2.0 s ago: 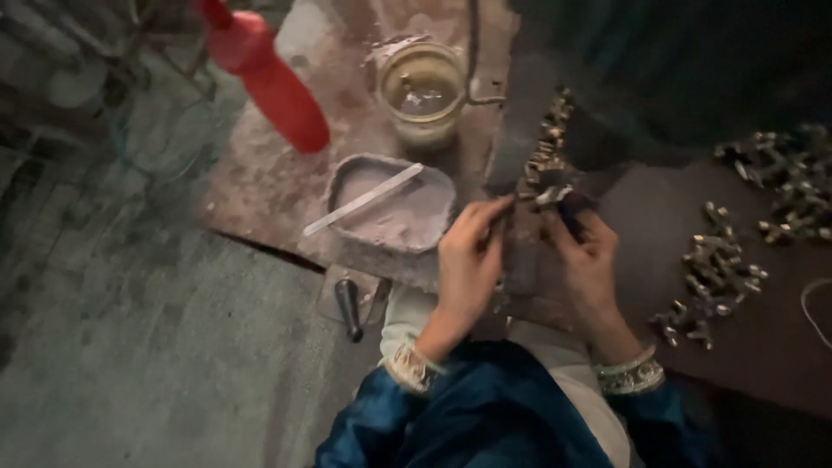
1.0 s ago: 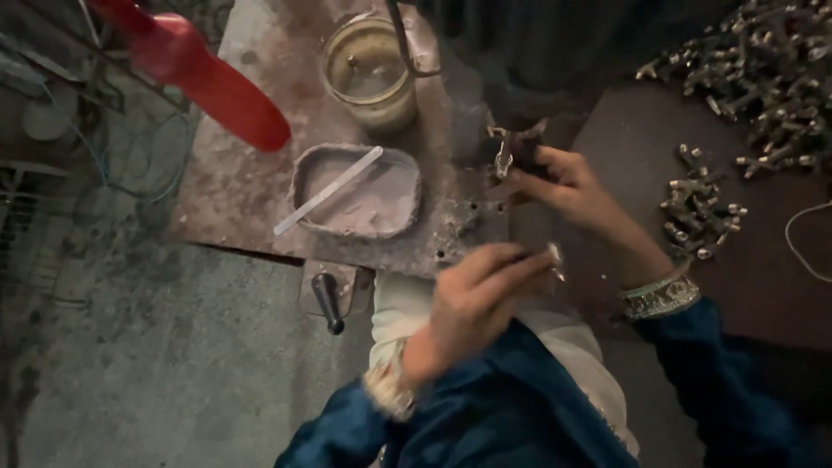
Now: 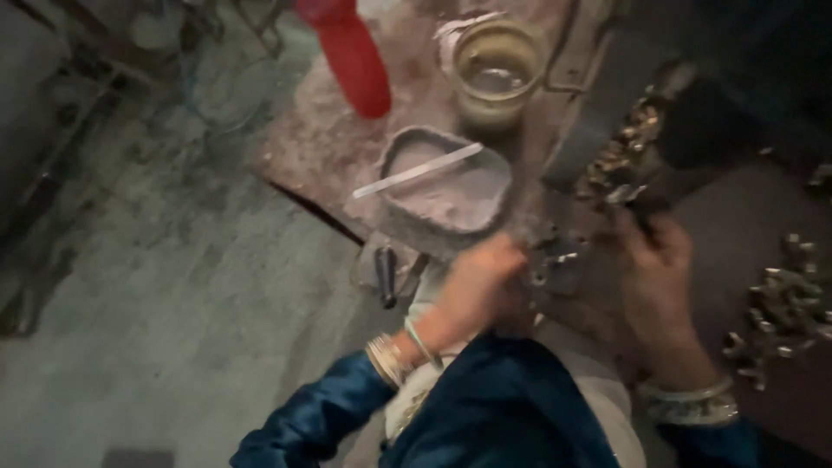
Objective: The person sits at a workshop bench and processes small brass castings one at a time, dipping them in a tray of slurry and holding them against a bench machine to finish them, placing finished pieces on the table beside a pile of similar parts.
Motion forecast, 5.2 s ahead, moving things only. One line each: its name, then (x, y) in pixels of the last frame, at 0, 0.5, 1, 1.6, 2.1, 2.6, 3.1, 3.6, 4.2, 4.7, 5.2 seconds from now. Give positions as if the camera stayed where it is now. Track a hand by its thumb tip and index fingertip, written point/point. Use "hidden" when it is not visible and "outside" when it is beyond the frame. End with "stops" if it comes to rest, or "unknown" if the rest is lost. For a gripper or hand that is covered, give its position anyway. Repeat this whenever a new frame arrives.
dark handheld holding jig: (637, 208) (637, 186) (628, 187) (630, 194) (626, 188) (627, 193) (607, 222) (580, 252) (631, 200) (623, 186) (619, 182)
small brass casting: (623, 196) (629, 183) (616, 182) (615, 183) (613, 180) (613, 186) (592, 216) (534, 179) hidden hidden hidden
small brass casting: (559, 259) (559, 259) (559, 259) (559, 259) (559, 259) (559, 259) (559, 259) (582, 232) (618, 191) (600, 172) (592, 177)
small metal pin: (561, 241) (519, 228) (477, 215) (540, 265) (523, 251) (506, 237) hidden hidden hidden hidden hidden
left hand: (517, 291)/(522, 272) (451, 200)/(449, 203) (471, 220)/(478, 209) (545, 272)/(544, 257) (531, 238)/(536, 228) (521, 252)/(512, 224) (561, 236)/(587, 204) (500, 192)/(501, 181) (601, 204)/(609, 174) (667, 329)/(669, 310) (629, 325)/(631, 316)
right hand: (626, 215)/(622, 218) (630, 205)/(632, 215) (615, 206)/(625, 230) (616, 196)/(615, 208) (614, 196)/(615, 203) (614, 205)/(637, 201) (599, 234)/(593, 226) (600, 283)/(594, 254) (614, 207)/(614, 185) (605, 191)/(598, 180) (611, 196)/(601, 188)

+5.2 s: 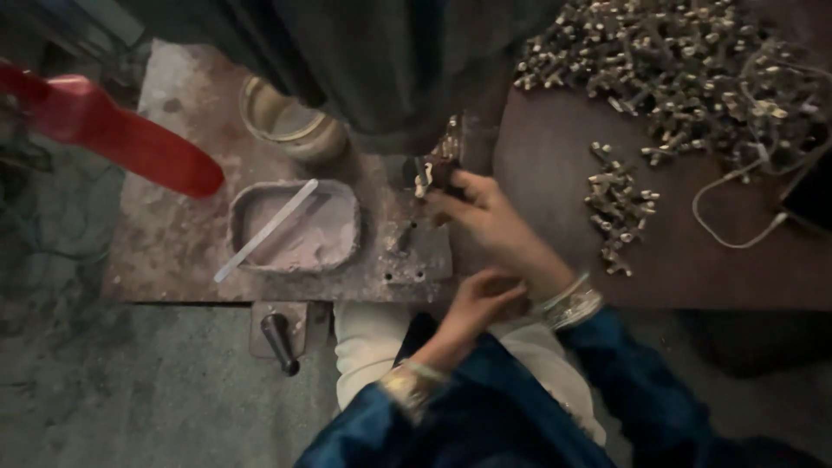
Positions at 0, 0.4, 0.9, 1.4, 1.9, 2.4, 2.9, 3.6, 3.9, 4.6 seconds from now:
dark handheld holding jig: (441, 177) (439, 176) (444, 171) (447, 177) (449, 164) (447, 170) (466, 182) (458, 179) stops
small brass casting: (424, 179) (425, 183) (429, 176) (430, 182) (432, 167) (430, 176) (452, 176) (449, 178) (444, 179) (441, 175)
small brass casting: (510, 289) (484, 275) (444, 254) (434, 257) (426, 261) (418, 264) stops
small metal pin: hidden hidden hidden hidden (459, 245) hidden hidden (324, 263) (358, 266) (388, 277)
left hand: (519, 289)/(522, 277) (433, 296)/(447, 264) (436, 281)/(448, 256) (479, 240)/(477, 232) (441, 282)/(450, 249) (488, 247)/(489, 226) (317, 263)/(322, 248) (317, 256)/(326, 250) (344, 276)/(348, 263) (399, 276)/(385, 267)
right hand: (440, 192)/(431, 187) (442, 194)/(428, 185) (443, 194)/(428, 182) (440, 195)/(425, 181) (441, 195)/(428, 182) (440, 193)/(428, 182) (463, 195)/(484, 214) (451, 198)/(453, 198) (453, 191)/(459, 199) (448, 193)/(451, 193)

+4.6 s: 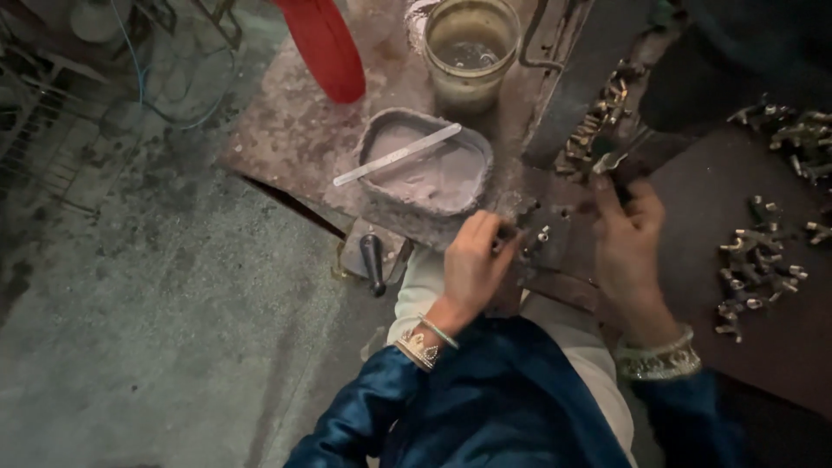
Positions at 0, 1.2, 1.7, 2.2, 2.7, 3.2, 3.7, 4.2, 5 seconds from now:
dark handheld holding jig: (619, 174) (604, 208) (551, 281) (594, 216) (614, 187) (616, 168) (600, 161) (619, 164) (601, 180)
small brass casting: (606, 164) hidden (519, 280) hidden hidden hidden hidden hidden hidden
small brass casting: (538, 241) (538, 241) (538, 241) (576, 211) (598, 172) (596, 162) (583, 157) (600, 166) (583, 171)
small brass casting: hidden hidden hidden hidden hidden hidden (582, 314) (565, 288) (534, 240)
left hand: (518, 244)/(510, 230) (571, 216)/(616, 183) (507, 273)/(512, 259) (562, 224)/(565, 197) (570, 192)/(564, 148) (693, 329)/(736, 312) (584, 304)/(582, 301) (533, 283)/(559, 259) (585, 299)/(591, 291)
right hand: (604, 185)/(605, 186) (594, 218)/(592, 206) (551, 306)/(549, 282) (583, 233)/(591, 227) (589, 195)/(595, 176) (590, 180)/(593, 156) (584, 178)/(574, 167) (606, 181)/(589, 169) (588, 187)/(586, 171)

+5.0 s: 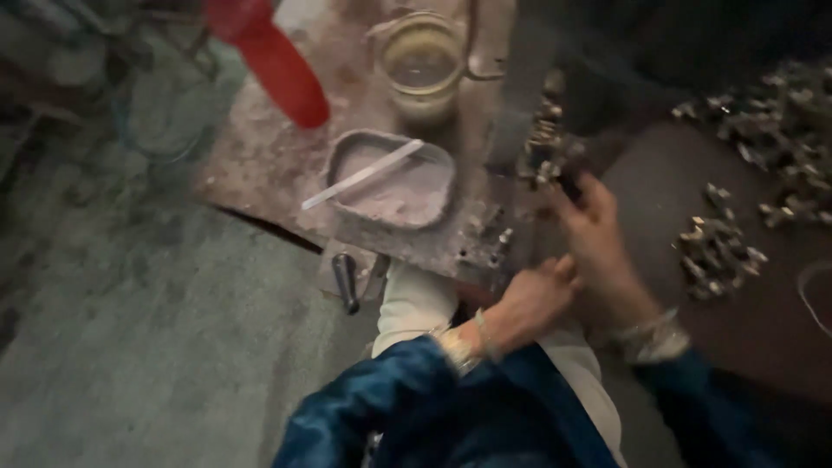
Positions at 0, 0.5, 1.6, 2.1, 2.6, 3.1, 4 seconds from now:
dark handheld holding jig: (566, 179) (585, 178) (576, 177) (576, 174) (574, 176) (583, 202) (530, 237)
small brass casting: (547, 172) (573, 176) (563, 169) (562, 167) (560, 172) (514, 152) hidden
small metal pin: hidden hidden (489, 262) (477, 247) (466, 233) hidden hidden
left hand: (566, 296)/(571, 287) (413, 206)/(413, 207) (486, 275)/(483, 262) (498, 232)/(488, 212) (478, 249)/(473, 225) (520, 199)/(495, 152) (474, 221)/(476, 191)
right hand: (554, 186)/(551, 172) (573, 191)/(579, 192) (562, 186)/(564, 190) (563, 188)/(558, 183) (560, 195)/(560, 186) (569, 206)/(565, 194) (530, 258)/(532, 234)

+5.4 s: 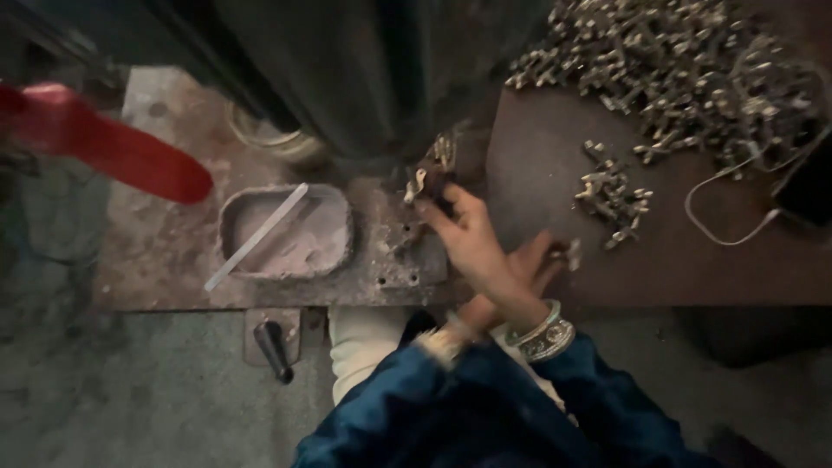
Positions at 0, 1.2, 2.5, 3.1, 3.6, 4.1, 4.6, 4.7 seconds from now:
dark handheld holding jig: (434, 186) (426, 188) (431, 196) (442, 193) (438, 194) (442, 198) (453, 218) (446, 219)
small brass casting: (415, 186) (401, 203) (394, 205) (408, 199) (407, 200) (408, 206) (397, 238) (421, 229)
small brass casting: (567, 254) (393, 276) stops
small metal pin: hidden hidden (325, 270) (393, 286) (380, 285) (366, 283) (364, 271) (364, 269)
left hand: (560, 275)/(565, 249) (484, 262)/(485, 255) (313, 279)/(319, 267) (399, 296)/(387, 283) (390, 262)/(391, 239) (382, 294)/(370, 270) (378, 275)/(374, 244) (367, 263)/(367, 227)
right hand: (421, 205)/(415, 193) (419, 205)/(408, 195) (428, 207)/(423, 201) (436, 209)/(437, 212) (433, 211)/(431, 206) (435, 213)/(429, 211) (450, 227)/(441, 218) (448, 231)/(442, 222)

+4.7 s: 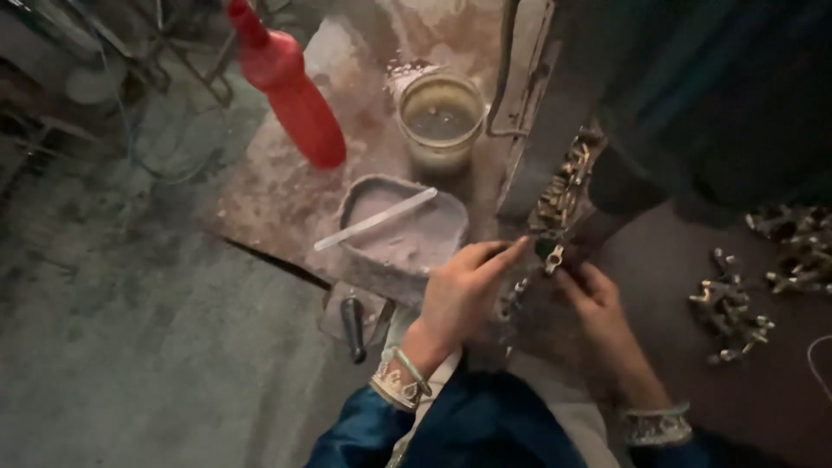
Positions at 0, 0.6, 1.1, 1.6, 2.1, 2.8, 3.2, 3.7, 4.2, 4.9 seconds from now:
dark handheld holding jig: (567, 259) (577, 240) (559, 273) (538, 289) (564, 258) (581, 241) (585, 229) (577, 229) (574, 230) (583, 228)
small brass casting: (554, 257) (566, 234) (539, 272) (477, 171) hidden hidden hidden hidden hidden hidden
small brass casting: (517, 290) (517, 290) (517, 290) (532, 270) (548, 247) (574, 228) (583, 215) (567, 233) (562, 231) (572, 219)
small brass casting: hidden hidden hidden hidden hidden hidden (687, 346) (597, 332) (541, 306) (524, 281)
small metal pin: (486, 272) (495, 257) hidden hidden hidden hidden hidden hidden hidden hidden
left hand: (506, 267)/(527, 234) (511, 265)/(505, 242) (514, 268)/(529, 246) (454, 207)/(453, 189) (549, 262)/(543, 233) (622, 372)/(631, 348) (694, 356)/(681, 340) (558, 353)/(578, 319) (531, 326)/(554, 308) (619, 306)/(635, 286)
right hand: (565, 270)/(561, 260) (571, 250)/(568, 244) (554, 279)/(549, 273) (544, 314)/(551, 300) (551, 266)/(548, 248) (560, 248)/(561, 231) (568, 234)/(570, 215) (566, 248)/(552, 232) (567, 241)/(557, 228) (564, 233)/(555, 221)

